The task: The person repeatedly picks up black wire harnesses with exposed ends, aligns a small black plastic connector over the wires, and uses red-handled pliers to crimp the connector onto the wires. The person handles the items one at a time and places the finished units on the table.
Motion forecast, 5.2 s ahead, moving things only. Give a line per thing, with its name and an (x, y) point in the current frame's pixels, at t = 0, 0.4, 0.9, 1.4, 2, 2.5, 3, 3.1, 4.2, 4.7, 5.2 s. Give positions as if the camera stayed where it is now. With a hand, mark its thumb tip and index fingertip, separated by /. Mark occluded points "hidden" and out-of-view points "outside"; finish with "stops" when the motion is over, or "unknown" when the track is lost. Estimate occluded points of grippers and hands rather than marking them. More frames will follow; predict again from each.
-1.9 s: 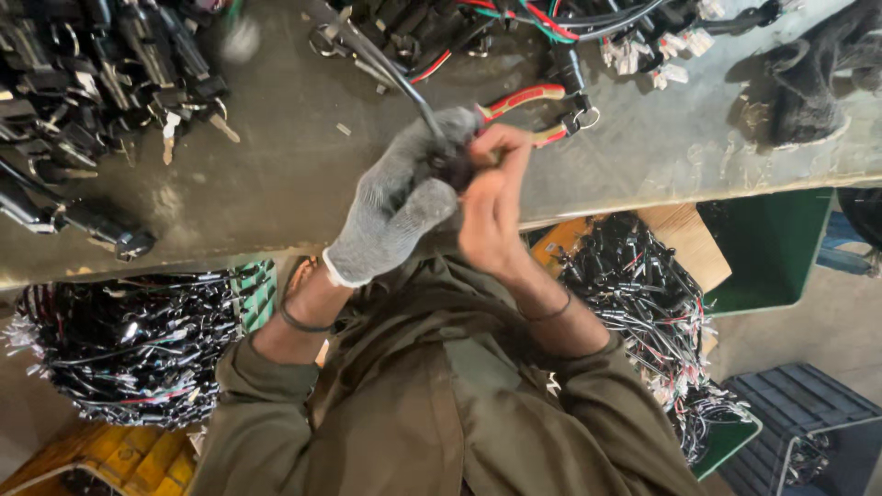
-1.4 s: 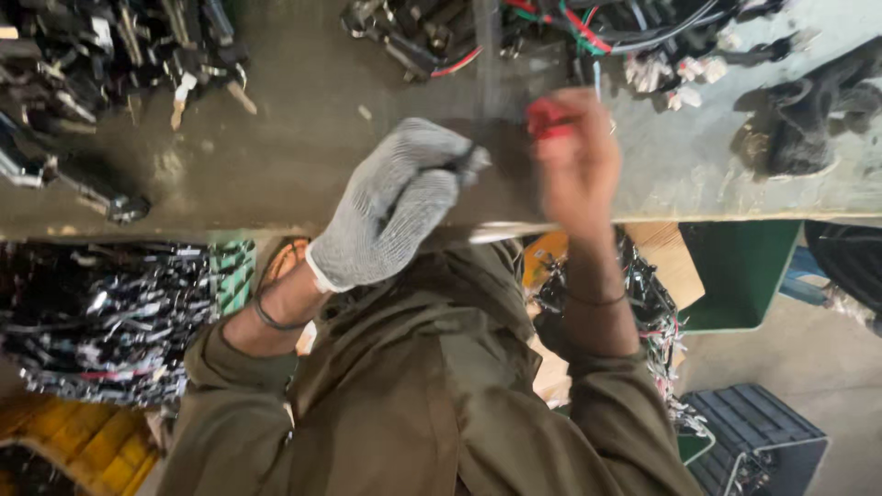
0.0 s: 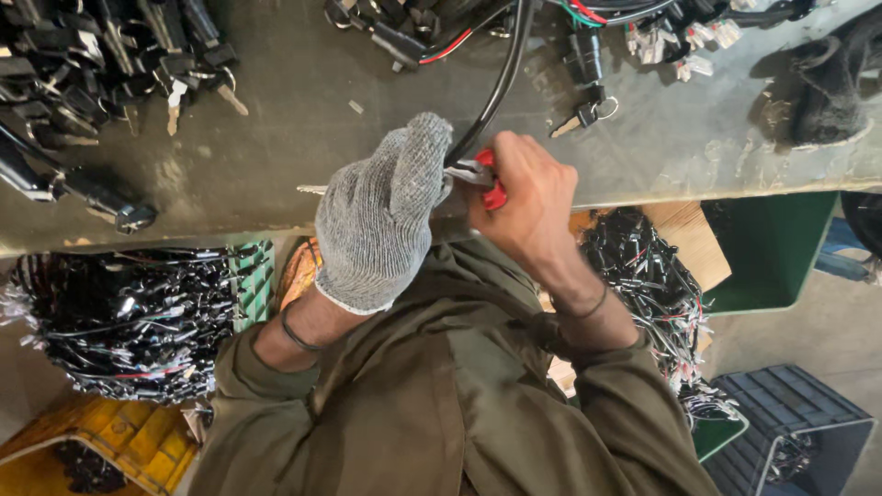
red-handled pliers: (485, 178) (482, 183) (460, 147) (499, 114) stops
black key-switch wire harness: (466, 143) (472, 149) (447, 121) (377, 78) (261, 7) stops
black key-switch wire harness: hidden hidden hidden hidden (535, 118) (427, 170) (606, 289) (601, 299) (369, 164) (373, 171) (376, 179)
left hand: (431, 188)/(431, 132) (452, 224)/(441, 131) (434, 173)/(414, 117) (411, 81)/outside (423, 166)/(426, 123) (362, 135)/(386, 95) (581, 301)/(583, 299) (585, 308)/(591, 304) (465, 187)/(447, 147) (468, 172)/(449, 144) (464, 173)/(453, 142)
right hand: (466, 181)/(491, 162) (449, 176)/(477, 162) (436, 160)/(466, 122) unknown

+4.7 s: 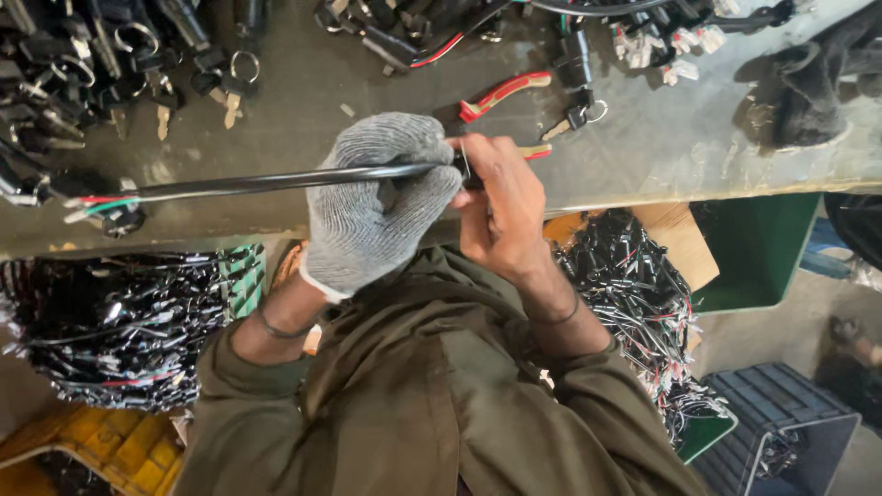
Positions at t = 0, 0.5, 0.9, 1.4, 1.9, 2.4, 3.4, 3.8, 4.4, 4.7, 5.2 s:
red-handled pliers: (489, 105) (489, 105) (489, 105) (489, 105) (489, 105) (489, 105) (493, 177) (485, 160) (491, 189) (481, 199) (480, 168)
black key-switch wire harness: (365, 174) (368, 182) (390, 124) (380, 149) (444, 239) (437, 121) (471, 155) (464, 159) (472, 165) (471, 156) (492, 201)
left hand: (460, 175)/(441, 147) (456, 176)/(445, 145) (443, 181)/(444, 133) (454, 219)/(470, 170) (451, 231)/(455, 224) (429, 165)/(440, 111) (417, 177)/(436, 125) (452, 227)/(432, 128) (447, 211)/(434, 149) (440, 204)/(435, 142) (460, 260)/(470, 169)
right hand: (458, 180)/(461, 141) (458, 187)/(456, 141) (467, 178)/(448, 146) (445, 199)/(425, 184) (453, 243)/(422, 208) (456, 204)/(484, 134) (438, 158)/(480, 136) (460, 165)/(473, 136) (469, 190)/(492, 167) (452, 207)/(474, 178) (413, 190)/(462, 172)

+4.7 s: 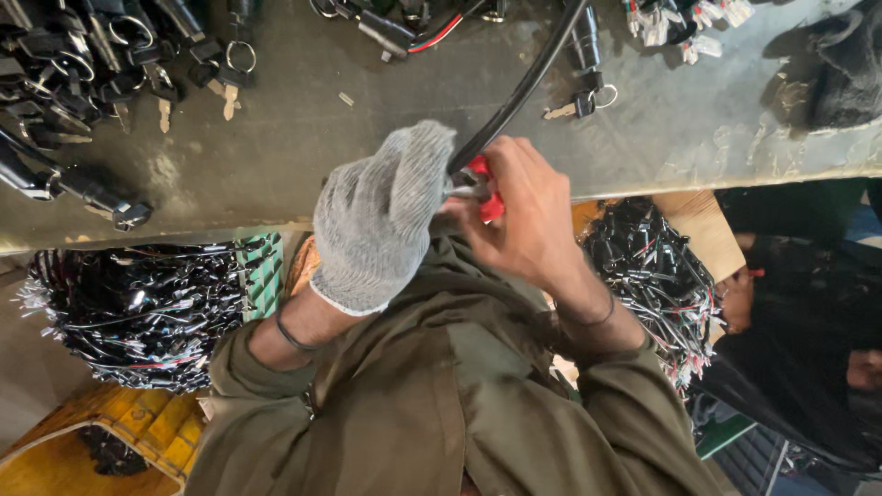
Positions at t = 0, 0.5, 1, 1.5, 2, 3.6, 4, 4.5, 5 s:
red-handled pliers: (482, 190) (480, 157) (478, 120) (500, 97) stops
black key-switch wire harness: (475, 145) (496, 192) (268, 137) hidden hidden hidden hidden hidden hidden
black key-switch wire harness: hidden hidden hidden hidden (548, 92) (418, 101) (374, 159) (424, 110) (444, 120)
left hand: (445, 195)/(436, 130) (463, 253)/(473, 158) (333, 113)/(295, 65) (421, 87)/outside (474, 202)/(467, 157) (412, 145)/(429, 126) (441, 183)/(404, 120) (462, 192)/(451, 127) (481, 213)/(494, 141)
right hand: (459, 197)/(481, 167) (419, 180)/(469, 161) (444, 144)/(484, 80) unknown

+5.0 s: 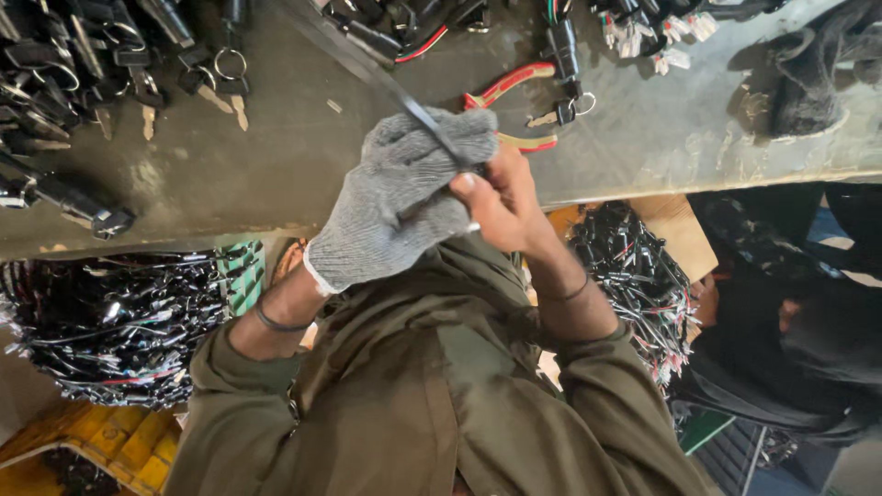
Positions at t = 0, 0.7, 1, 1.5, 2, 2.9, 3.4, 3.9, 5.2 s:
red-handled pliers: (499, 107) (499, 107) (479, 121) (483, 148) (474, 174) (463, 179) (450, 129) (485, 104) (485, 104)
black key-switch wire harness: (430, 127) (437, 112) (424, 116) (462, 164) (452, 157) (457, 143) (365, 187) hidden hidden
left hand: (468, 217)/(479, 147) (441, 164)/(450, 112) (418, 173)/(429, 152) (468, 226)/(447, 119) (444, 223)/(421, 125) (430, 219)/(423, 129) (380, 182)/(363, 120) (342, 111)/(289, 4) (387, 172)/(394, 149)
right hand: (460, 180)/(432, 155) (443, 181)/(469, 112) (461, 150)/(501, 87) (473, 162)/(468, 120) (457, 174)/(467, 148) (446, 175)/(473, 165) (436, 152)/(465, 103) unknown

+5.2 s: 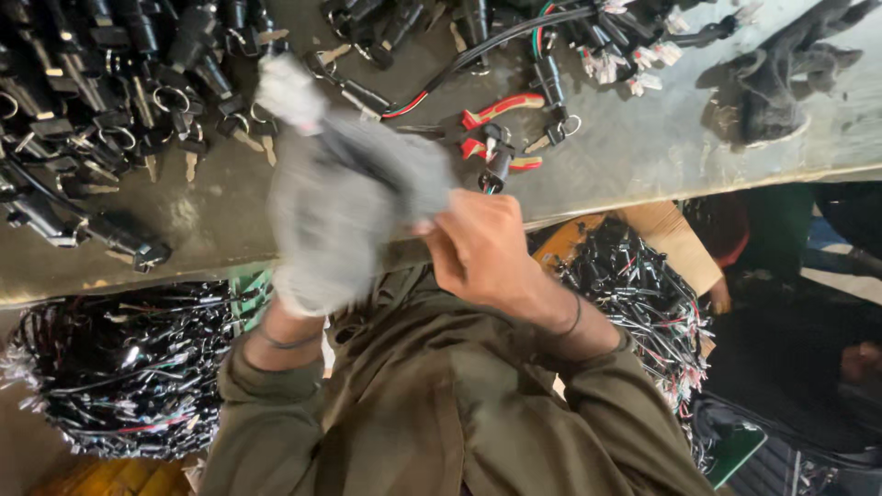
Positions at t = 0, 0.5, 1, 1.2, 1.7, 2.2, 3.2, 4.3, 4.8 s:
red-handled pliers: (485, 131) (485, 131) (485, 131) (485, 131) (485, 131) (485, 131) (485, 131) (499, 161) (484, 178)
black key-switch wire harness: (400, 186) (576, 286) (429, 144) (435, 164) (387, 172) (406, 155) (409, 190) (462, 160) (466, 171)
left hand: (403, 191)/(407, 171) (552, 304)/(555, 282) (423, 172)/(444, 138) (444, 179)/(428, 153) (464, 197)/(447, 161) (455, 189)/(453, 148) (458, 235)/(463, 223) (430, 187)/(446, 146) (425, 190)/(433, 142)
right hand: (434, 226)/(434, 212) (741, 243)/(724, 215) (505, 167)/(500, 147) (463, 185)/(478, 148) (480, 189)/(476, 151) (473, 194)/(455, 157) (460, 242)/(426, 199) (487, 177)/(480, 146) (466, 172)/(477, 153)

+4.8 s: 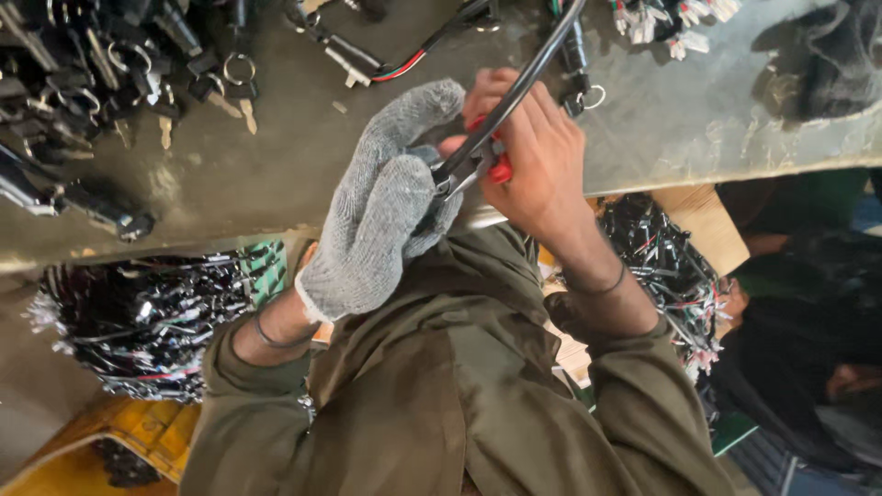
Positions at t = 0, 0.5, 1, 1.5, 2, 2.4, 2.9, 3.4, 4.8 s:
red-handled pliers: (487, 156) (483, 169) (478, 170) (491, 176) (484, 184) (476, 182) (473, 173) (477, 115) (477, 115)
black key-switch wire harness: (469, 146) (467, 154) (451, 152) (471, 164) (477, 151) (473, 148) hidden hidden hidden
black key-switch wire harness: (378, 74) (378, 74) (378, 74) (378, 74) (378, 74) (378, 74) (378, 74) (378, 74) (413, 181)
left hand: (419, 168)/(433, 110) (415, 190)/(432, 126) (456, 206)/(414, 115) (467, 211)/(437, 130) (433, 195)/(439, 144) (451, 224)/(435, 136) (446, 200)/(437, 114) (215, 83)/(153, 4) (378, 178)/(378, 167)
right hand: (474, 141)/(486, 122) (441, 144)/(488, 138) (463, 178)/(479, 138) (464, 165)/(485, 137) (473, 186)/(486, 160) (448, 168)/(470, 150) (457, 176)/(468, 141) unknown

